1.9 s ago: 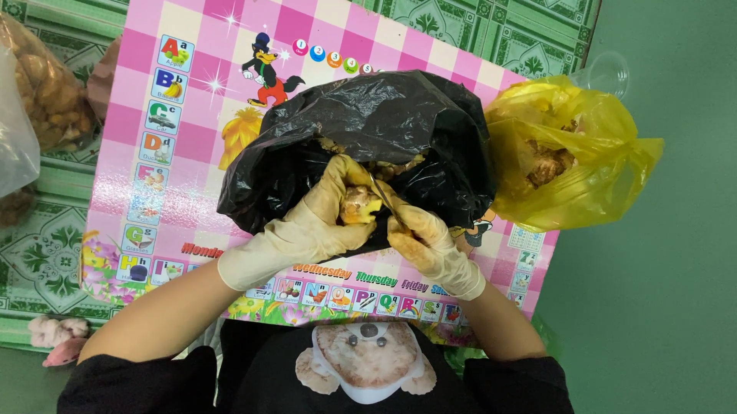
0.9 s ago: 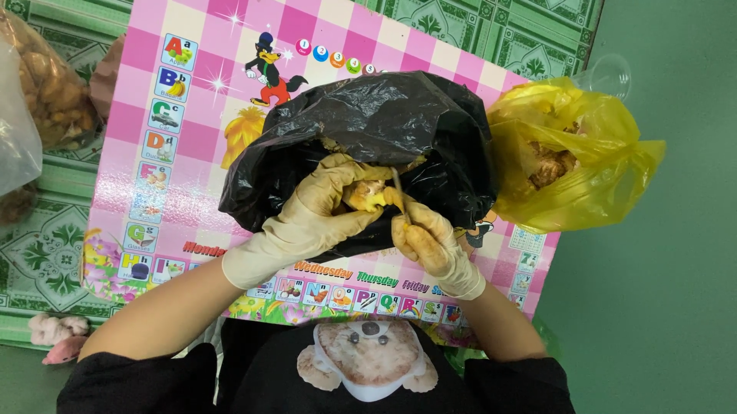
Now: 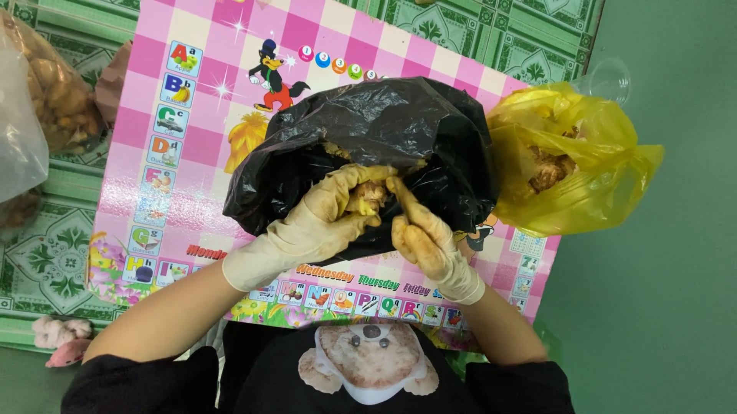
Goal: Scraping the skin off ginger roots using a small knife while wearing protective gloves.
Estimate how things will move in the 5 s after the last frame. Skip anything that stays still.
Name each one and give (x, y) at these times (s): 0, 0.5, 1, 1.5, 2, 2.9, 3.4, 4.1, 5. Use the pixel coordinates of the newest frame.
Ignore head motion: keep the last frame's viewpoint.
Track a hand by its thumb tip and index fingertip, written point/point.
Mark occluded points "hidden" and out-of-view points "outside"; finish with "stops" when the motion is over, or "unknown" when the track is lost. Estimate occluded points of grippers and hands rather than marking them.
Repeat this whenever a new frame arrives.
ginger root piece: (367, 199) (372, 209) (380, 210) (377, 216) (373, 217) (372, 224) (365, 204) (369, 204) (368, 211)
small knife with yellow handle: (401, 210) (389, 225) (389, 236) (373, 242) (368, 244) (360, 229) (395, 196) (371, 231) (362, 231)
left hand: (386, 227)/(392, 177) (394, 273)/(398, 184) (386, 272)/(407, 187) (395, 222)/(405, 189) (388, 241)/(397, 198) (400, 262)/(403, 189) (394, 244)/(391, 176) (387, 268)/(394, 171) (392, 247)/(387, 198)
right hand: (402, 226)/(385, 189) (401, 239)/(391, 205) (393, 256)/(395, 201) (387, 266)/(388, 210) (378, 250)/(379, 213) (380, 237)/(376, 222) (403, 219)/(404, 189) (388, 246)/(393, 200) (383, 250)/(386, 217)

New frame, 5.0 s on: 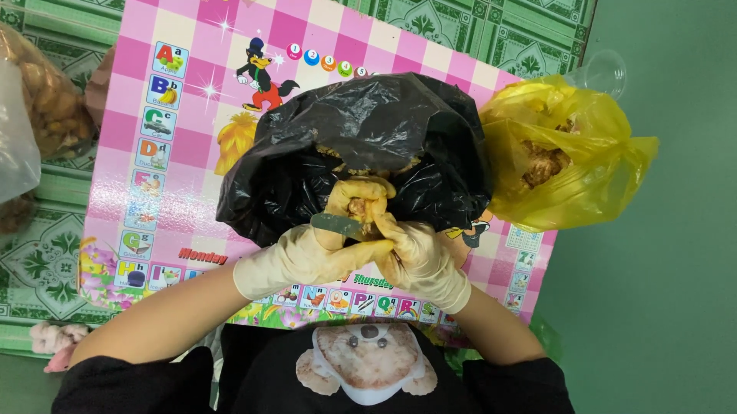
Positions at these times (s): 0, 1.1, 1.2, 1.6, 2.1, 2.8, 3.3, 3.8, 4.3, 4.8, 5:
ginger root piece: (359, 210) (362, 209) (361, 208) (357, 205) (361, 192) (369, 197) (372, 209) (366, 209) (359, 198) (355, 188) (359, 194)
small knife with yellow handle: (355, 230) (355, 221) (353, 217) (377, 197) (384, 187) (369, 211) (362, 206) (364, 194) (397, 190) (388, 189) (388, 204)
left hand: (384, 246)/(377, 197) (385, 238)/(376, 192) (383, 234)/(377, 195) (382, 235)/(378, 181) (372, 232)/(358, 168) (380, 213)/(383, 202) (367, 230)/(366, 222) (378, 224)/(370, 209) (379, 198)/(385, 182) (372, 209)/(377, 165) (380, 213)/(384, 173)
right hand: (377, 249)/(378, 216) (373, 242)/(372, 210) (373, 239)/(370, 207) (385, 219)/(387, 184) (387, 210)/(388, 172) (376, 235)/(381, 184) (374, 231)/(382, 191) (378, 218)/(379, 188) (406, 205)/(415, 238) (394, 211)/(380, 175) (392, 221)/(384, 180)

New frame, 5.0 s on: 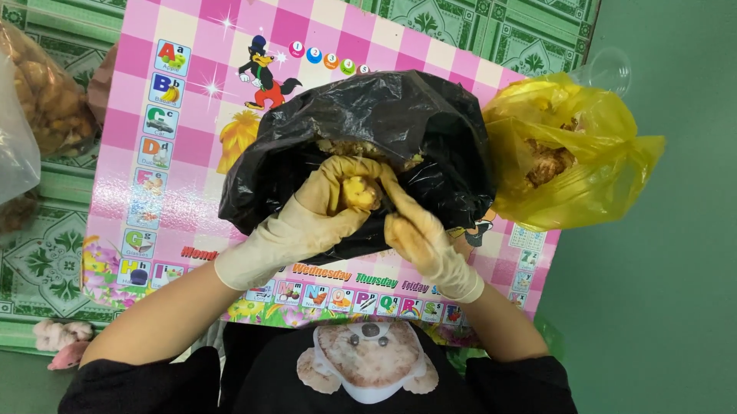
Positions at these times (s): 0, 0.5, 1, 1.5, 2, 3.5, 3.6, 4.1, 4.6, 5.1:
ginger root piece: (360, 193) (365, 197) (362, 203) (361, 207) (365, 200) (347, 185) (347, 185) (356, 207) (361, 219) (363, 207)
small knife with yellow handle: (389, 202) (389, 206) (375, 223) (372, 232) (373, 216) (370, 187) (370, 187) (367, 242) (365, 247) (364, 225)
left hand: (382, 212)/(386, 172) (382, 216)/(376, 190) (359, 219)/(374, 185) (366, 212)/(372, 186) (364, 219)/(373, 185) (369, 196)/(374, 182) (366, 195)/(374, 180) (355, 220)/(367, 187) (348, 197)/(367, 203) (357, 198)/(364, 223)
right hand: (393, 220)/(385, 179) (397, 228)/(392, 191) (392, 245)/(391, 197) (386, 248)/(386, 195) (384, 238)/(391, 191) (385, 210)/(381, 179) (385, 212)/(382, 181) (380, 255)/(381, 201) (378, 264)/(378, 216) (384, 238)/(380, 205)

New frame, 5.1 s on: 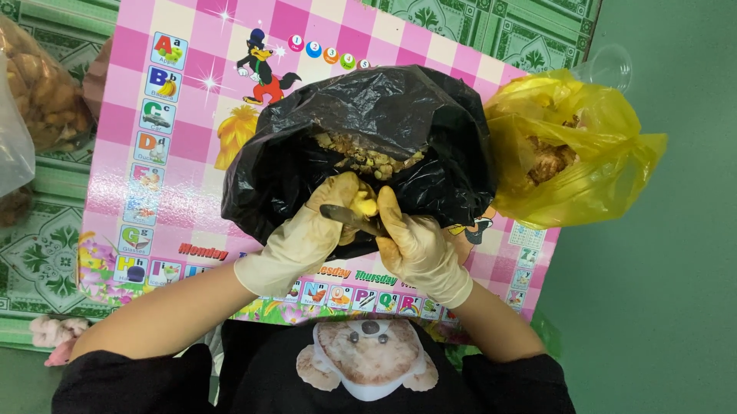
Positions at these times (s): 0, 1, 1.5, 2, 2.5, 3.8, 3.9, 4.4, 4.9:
ginger root piece: (363, 206) (352, 195) (360, 202) (351, 199) (365, 215) (365, 194) (370, 200) (367, 206) (371, 211)
small knife with yellow handle: (363, 223) (365, 221) (363, 218) (377, 203) (369, 233) (375, 220) (374, 220) (391, 195) (375, 228)
left hand: (356, 197)/(363, 222) (343, 174)/(342, 207) (353, 195)/(344, 222) (341, 175)/(330, 177) (342, 190)/(332, 201) (362, 194)/(377, 201) (364, 196)/(379, 199) (355, 193)/(373, 190) (377, 210)/(374, 206)
right hand: (383, 237)/(380, 204) (382, 236)/(381, 197) (388, 229)/(379, 201) (393, 222)/(389, 189) (386, 248)/(377, 194) (392, 233)/(401, 191) (389, 236)/(398, 192) (402, 219)/(410, 176) (390, 244)/(397, 203)

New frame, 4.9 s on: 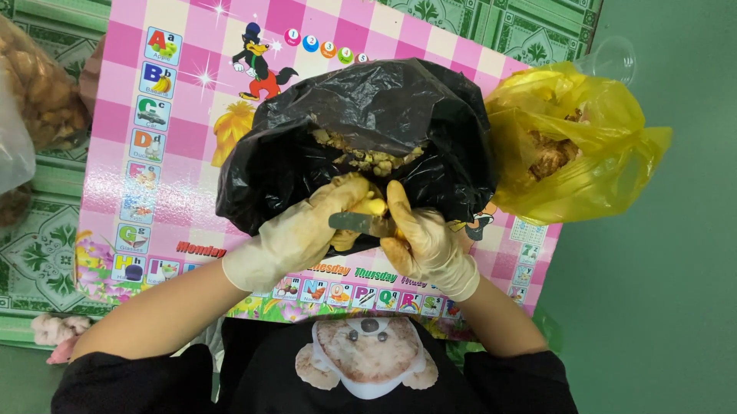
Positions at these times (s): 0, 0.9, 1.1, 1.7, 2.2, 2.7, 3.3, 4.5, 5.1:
ginger root piece: (368, 208) (364, 209) (360, 207) (362, 210) (360, 212) (366, 209) (346, 207) (354, 205) (350, 216)
small knife with yellow handle: (373, 225) (392, 181) (385, 192) (363, 219) (385, 201) (361, 215) (392, 179) (356, 226) (361, 206)
left hand: (375, 207)/(372, 203) (369, 186)/(355, 211) (370, 185)/(349, 208) (372, 193)/(348, 219) (371, 198)/(353, 224) (365, 199)/(354, 221) (365, 185)/(350, 203) (359, 174)/(351, 222) (360, 198)/(338, 226)
right hand: (388, 241)/(395, 200) (394, 202)/(389, 168) (393, 198)/(383, 172) (384, 231)/(376, 199) (395, 218)/(397, 174) (382, 229)/(379, 194) (403, 205)/(378, 204) (376, 242)/(374, 197) (382, 227)/(371, 198)

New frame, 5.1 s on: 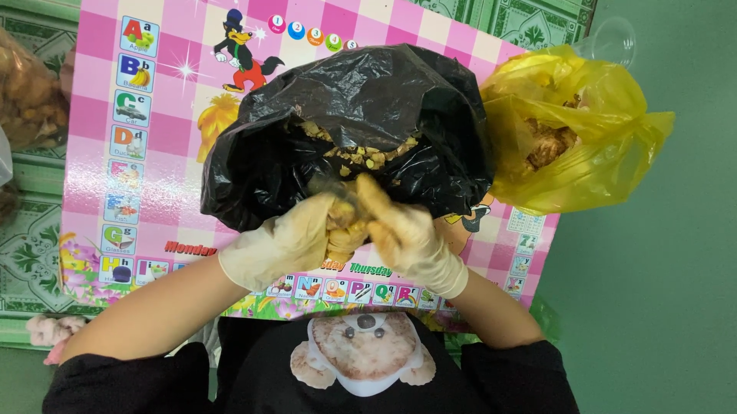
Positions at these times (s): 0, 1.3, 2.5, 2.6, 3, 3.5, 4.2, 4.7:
ginger root piece: (342, 214) (349, 232) (342, 242) (342, 242) (344, 217) (347, 191) (349, 187) (359, 201)
small knife with yellow handle: (354, 204) (365, 211) (341, 232) (342, 230) (376, 178) (384, 170) (383, 186) (367, 205)
left hand: (352, 195)/(330, 224) (362, 217)/(341, 250) (358, 216)/(338, 248) (360, 221)/(336, 247) (354, 208)/(339, 229) (337, 158)/(354, 186) (362, 204)/(352, 170) (361, 211)/(367, 200)
right hand: (376, 224)/(363, 195) (381, 233)/(368, 197) (370, 236)/(358, 210) (365, 236)/(354, 216) (392, 203)/(377, 166) (396, 200)/(388, 156) (376, 211)/(370, 183) (381, 221)/(375, 179)

